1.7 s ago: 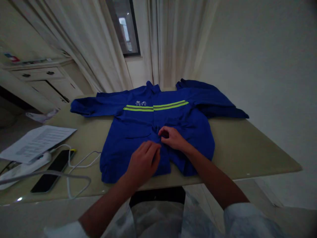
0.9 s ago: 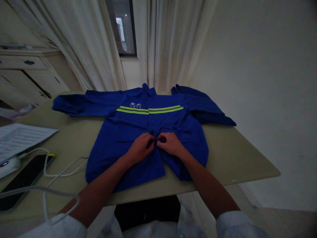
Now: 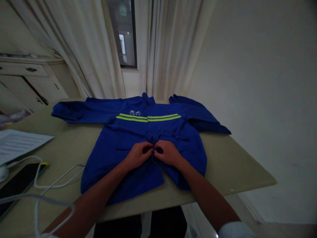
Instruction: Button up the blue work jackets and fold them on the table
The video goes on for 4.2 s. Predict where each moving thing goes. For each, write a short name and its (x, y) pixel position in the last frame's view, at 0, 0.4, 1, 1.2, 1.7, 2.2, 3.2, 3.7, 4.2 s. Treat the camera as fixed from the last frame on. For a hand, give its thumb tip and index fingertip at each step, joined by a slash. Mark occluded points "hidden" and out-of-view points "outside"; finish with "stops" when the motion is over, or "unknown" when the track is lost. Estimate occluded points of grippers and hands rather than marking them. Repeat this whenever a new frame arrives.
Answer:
left hand: (152, 150)/(154, 148) (152, 148)/(154, 148) (152, 147)/(151, 147) (153, 147)/(150, 148) (151, 153)/(151, 155) (145, 145)/(147, 145) (151, 137)/(152, 137) (151, 138)/(152, 139) (151, 138)/(154, 137)
right hand: (154, 152)/(155, 152) (155, 149)/(157, 150) (155, 151)/(155, 149) (155, 150)/(155, 148) (170, 138)/(167, 133) (155, 145)/(152, 143) (154, 140)/(154, 139) (154, 139)/(154, 138) (157, 137)/(155, 137)

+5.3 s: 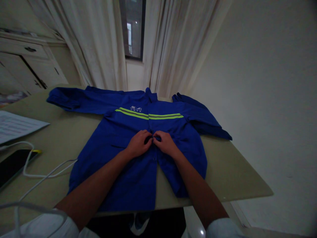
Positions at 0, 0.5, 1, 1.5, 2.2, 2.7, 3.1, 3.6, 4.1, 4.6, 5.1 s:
left hand: (151, 139)/(152, 139) (151, 137)/(153, 137) (151, 137)/(151, 139) (150, 144)/(149, 148) (151, 136)/(153, 134) stops
right hand: (154, 139)/(152, 139) (155, 136)/(154, 137) (169, 130)/(163, 124) (154, 140)/(154, 138) (162, 133)/(157, 129) (155, 134)/(157, 133) (156, 135)/(157, 134) (157, 134)/(157, 133) (158, 133)/(158, 132) (156, 137)/(157, 137) (156, 134)/(157, 133)

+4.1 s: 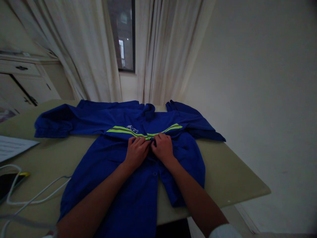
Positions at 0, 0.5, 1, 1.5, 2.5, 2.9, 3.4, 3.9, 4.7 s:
left hand: (148, 145)/(151, 143) (146, 146)/(150, 144) (148, 145)/(149, 144) (148, 146)/(150, 146) (148, 144)/(149, 145) (148, 144)/(149, 145) (148, 145)/(149, 145) (149, 144)/(149, 143) (128, 131)/(130, 130)
right hand: (153, 141)/(153, 141) (152, 145)/(153, 146) (152, 143)/(153, 142) (153, 143)/(153, 143) (153, 144)/(152, 143) (154, 142)/(152, 141) (152, 143)/(152, 142) (152, 145)/(151, 144) (170, 129)/(169, 130)

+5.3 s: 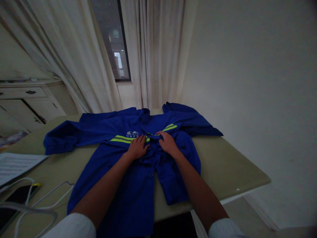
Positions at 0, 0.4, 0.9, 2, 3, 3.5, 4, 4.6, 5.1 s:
blue work jacket with yellow stripes: (149, 147) (147, 153) (149, 152) (149, 151) (150, 153) (150, 153) (149, 153) (145, 156) (149, 145)
left hand: (148, 145)/(146, 137) (144, 146)/(144, 146) (144, 144)/(148, 136) (147, 143)/(149, 141) (146, 143)/(149, 145) (145, 142)/(149, 142) (148, 143)/(149, 143) (139, 124)/(139, 119) (144, 108)/(140, 104)
right hand: (160, 141)/(155, 136) (150, 146)/(145, 141) (152, 139)/(153, 135) (150, 140)/(151, 139) (152, 143)/(150, 142) (152, 141)/(150, 141) (152, 140)/(150, 140) (146, 145)/(146, 135) (150, 135)/(152, 133)

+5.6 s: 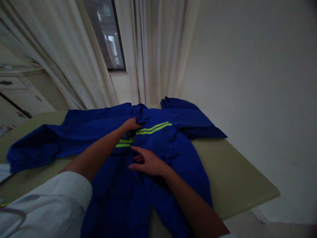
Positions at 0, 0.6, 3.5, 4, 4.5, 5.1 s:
blue work jacket with yellow stripes: (138, 154) (144, 154) (145, 167) (140, 160) (142, 164) (143, 156)
left hand: (141, 124)/(135, 119) (144, 145)/(143, 131) (147, 121)/(139, 116) (143, 123)/(136, 115) (137, 142)/(137, 135) (139, 145)/(139, 136)
right hand: (131, 165)/(131, 146) (162, 129)/(160, 127) outside/(225, 211) (229, 224)/(231, 196) outside/(237, 208) (134, 186)/(138, 161)

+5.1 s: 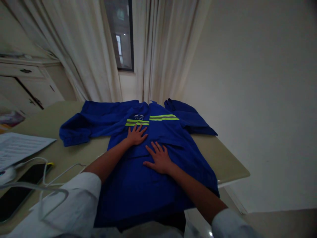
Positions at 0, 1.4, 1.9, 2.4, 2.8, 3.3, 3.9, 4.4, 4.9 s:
blue work jacket with yellow stripes: (150, 143) (152, 135) stops
left hand: (147, 134)/(146, 128) (155, 146)/(155, 143) (155, 142)/(155, 141) (155, 142)/(156, 142) (154, 142)/(154, 142) (153, 143)/(154, 143) (152, 142)/(154, 142) (153, 141)/(153, 141) (154, 139)/(151, 138)
right hand: (144, 162)/(146, 145) (161, 136)/(160, 133) (159, 138)/(161, 133) (159, 139)/(160, 136) (159, 142)/(156, 141) (157, 141)/(156, 141) (156, 141)/(155, 141) stops

